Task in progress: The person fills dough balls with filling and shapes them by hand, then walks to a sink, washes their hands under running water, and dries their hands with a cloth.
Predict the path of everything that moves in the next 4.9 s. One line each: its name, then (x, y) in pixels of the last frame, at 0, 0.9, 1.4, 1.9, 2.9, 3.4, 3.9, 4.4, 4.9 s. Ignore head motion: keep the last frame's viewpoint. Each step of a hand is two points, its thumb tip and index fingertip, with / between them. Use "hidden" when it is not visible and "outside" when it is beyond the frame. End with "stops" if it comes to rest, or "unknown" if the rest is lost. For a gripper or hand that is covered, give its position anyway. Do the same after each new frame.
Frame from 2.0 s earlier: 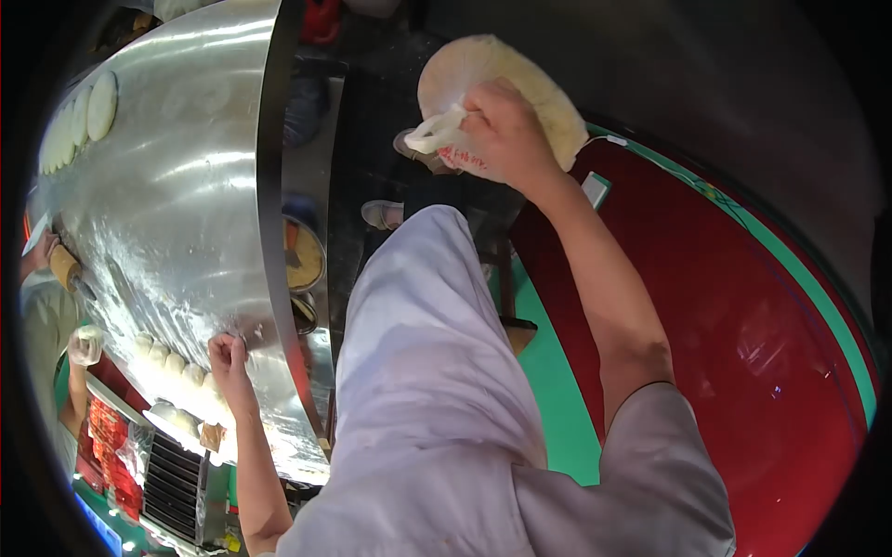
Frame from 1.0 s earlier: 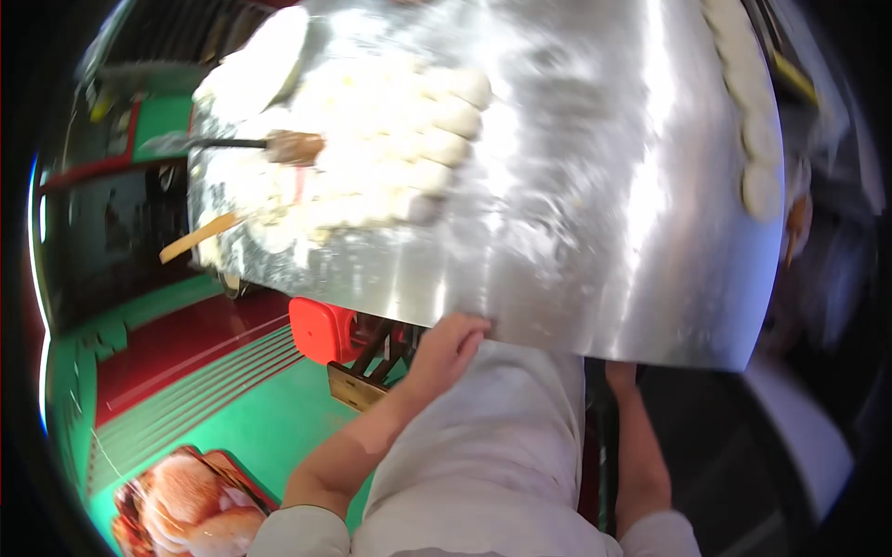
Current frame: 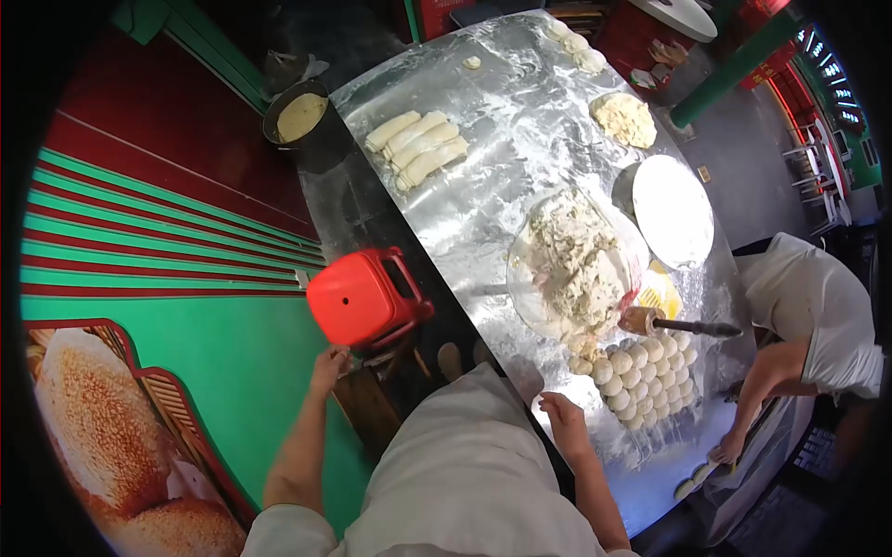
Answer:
left hand: (343, 351)/(347, 350) (267, 252)/(270, 254) (231, 100)/(237, 104) (225, 126)/(231, 131) (270, 53)/(272, 59) outside outside outside outside
right hand: (546, 407)/(545, 398) (441, 125)/(440, 123) (346, 47)/(352, 49) (331, 9)/(338, 13) outside outside outside outside outside

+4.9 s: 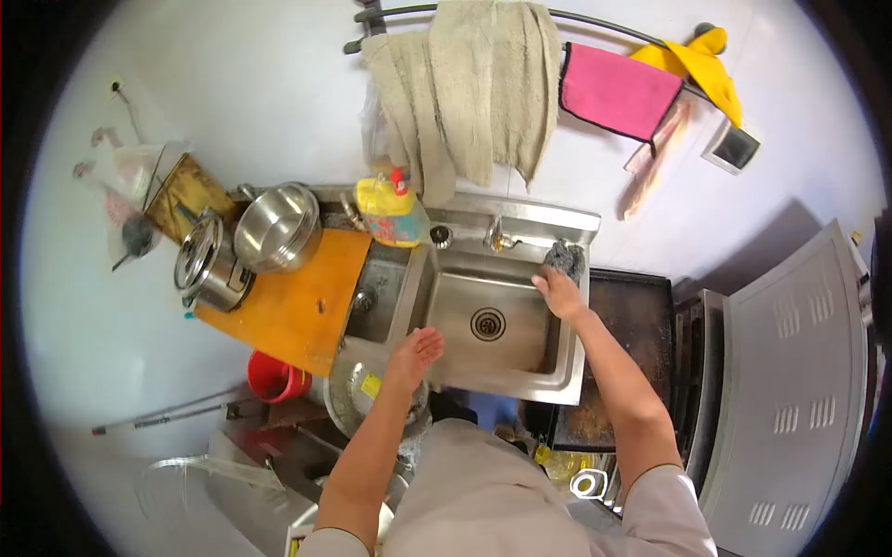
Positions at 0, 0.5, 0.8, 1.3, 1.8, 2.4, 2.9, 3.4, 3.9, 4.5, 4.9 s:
left hand: (417, 329)/(431, 330) (473, 256)/(484, 265) (489, 273)/(499, 287) (483, 272)/(487, 290) (483, 280)/(491, 292) (489, 289)/(487, 284) (474, 278)/(487, 279) (480, 263)/(485, 268) (471, 268)/(485, 273) (476, 270)/(484, 276) (471, 275)/(481, 284)
right hand: (533, 278)/(545, 268) (482, 285)/(491, 269) (487, 262)/(483, 273) (461, 271)/(461, 280) (480, 275)/(482, 287) (482, 275)/(474, 278) (465, 280)/(482, 276) (474, 285)/(469, 289) (478, 271)/(478, 283) (482, 280)/(477, 290) (469, 296)/(476, 297)

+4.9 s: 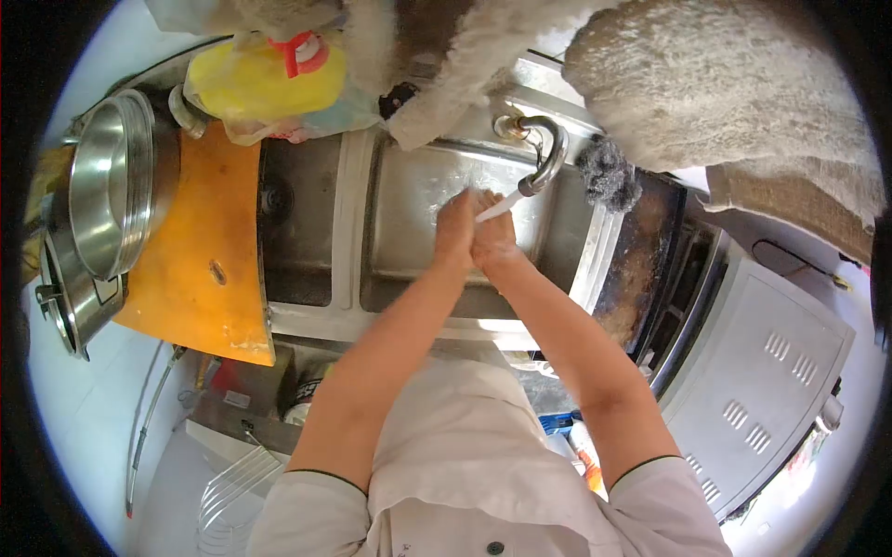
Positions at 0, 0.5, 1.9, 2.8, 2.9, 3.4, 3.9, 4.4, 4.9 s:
left hand: (460, 181)/(473, 190) (304, 119)/(338, 123) (419, 269)/(432, 244) (479, 191)/(481, 184) (481, 205)/(480, 197) (485, 244)/(489, 223) (491, 201)/(490, 182) (481, 165)/(494, 165) (540, 250)/(536, 223)
right hand: (453, 210)/(462, 204) (404, 132)/(327, 64) (416, 240)/(413, 229) (471, 214)/(444, 210) (459, 207)/(453, 204) (481, 185)/(471, 186) (464, 189)/(472, 184) (516, 181)/(488, 169) (476, 160)/(465, 165)

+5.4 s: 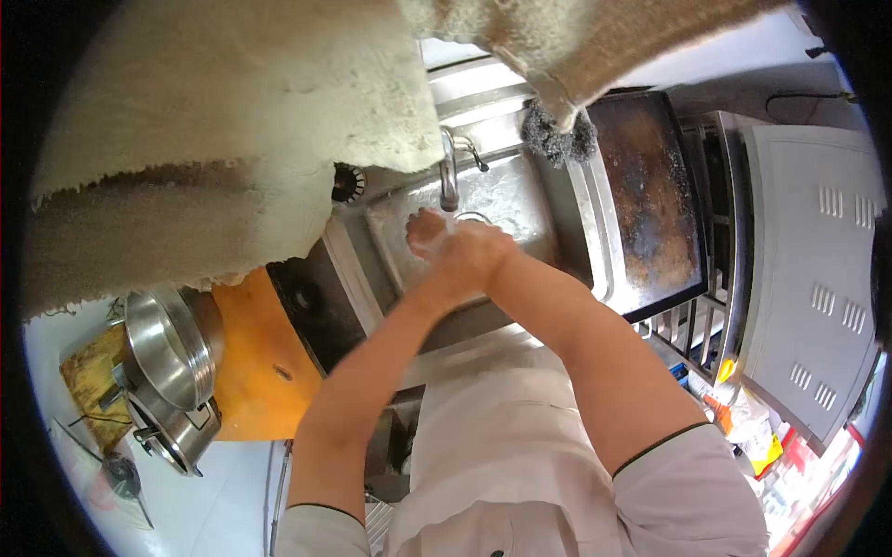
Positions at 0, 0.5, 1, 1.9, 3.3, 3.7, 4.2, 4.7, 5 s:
pink and gray cloth: hidden hidden hidden hidden (728, 363) (714, 403) (648, 478) (640, 523) (626, 484)
chrome faucet with lever handle: (453, 159) (453, 159) (453, 159) (476, 162) hidden hidden hidden hidden hidden
left hand: (495, 240)/(495, 248) (442, 189)/(457, 192) (472, 217)/(471, 210) (401, 296)/(428, 292) (762, 431)/(764, 415) (713, 451)/(712, 443) (672, 457)/(659, 469) (616, 520)/(624, 514) (610, 475)/(620, 463)
right hand: (409, 235)/(410, 231) (427, 249)/(420, 253) (402, 297)/(391, 288) (514, 138)/(493, 147) (750, 462)/(752, 448) (721, 459)/(729, 446) (664, 477)/(666, 467) (620, 416)/(616, 413) (623, 409)/(619, 409)

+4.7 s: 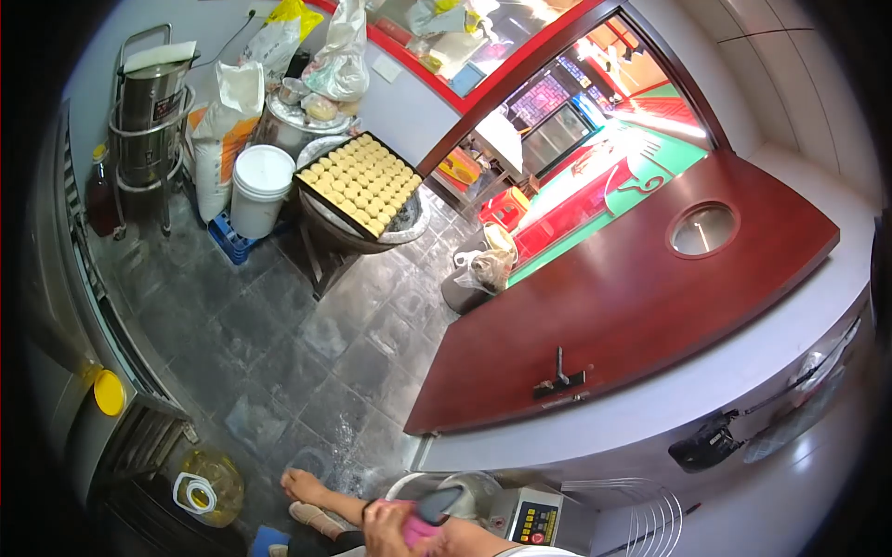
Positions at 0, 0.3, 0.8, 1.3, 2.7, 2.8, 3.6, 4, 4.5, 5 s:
pink and gray cloth: (425, 518) (364, 516) (367, 506) (368, 476) outside outside hidden hidden hidden hidden
left hand: (438, 543)/(418, 507) (367, 528)/(340, 507) (385, 525)/(377, 504) (390, 507)/(346, 465) unknown
right hand: (283, 483)/(285, 488) (274, 502)/(277, 499) (289, 501)/(292, 498) (284, 366)/(260, 368) outside outside unknown

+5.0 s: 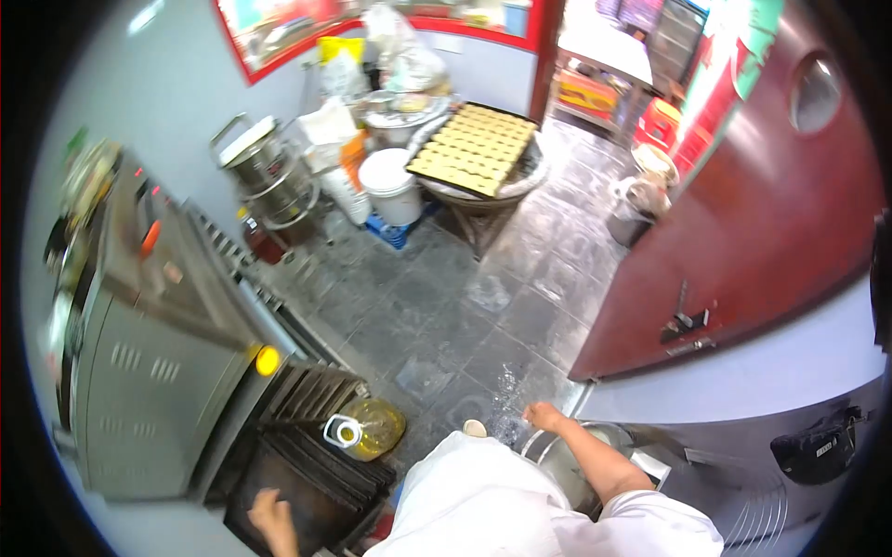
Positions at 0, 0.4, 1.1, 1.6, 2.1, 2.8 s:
left hand: (282, 512)/(275, 501) (386, 410)/(383, 413) (597, 121)/(597, 123) (593, 21)/(591, 19) outside outside
right hand: (522, 415)/(524, 415) (576, 311)/(571, 315) (643, 248)/(640, 251) (630, 83)/(628, 84) (637, 94)/(636, 97) (604, 60)/(603, 64)

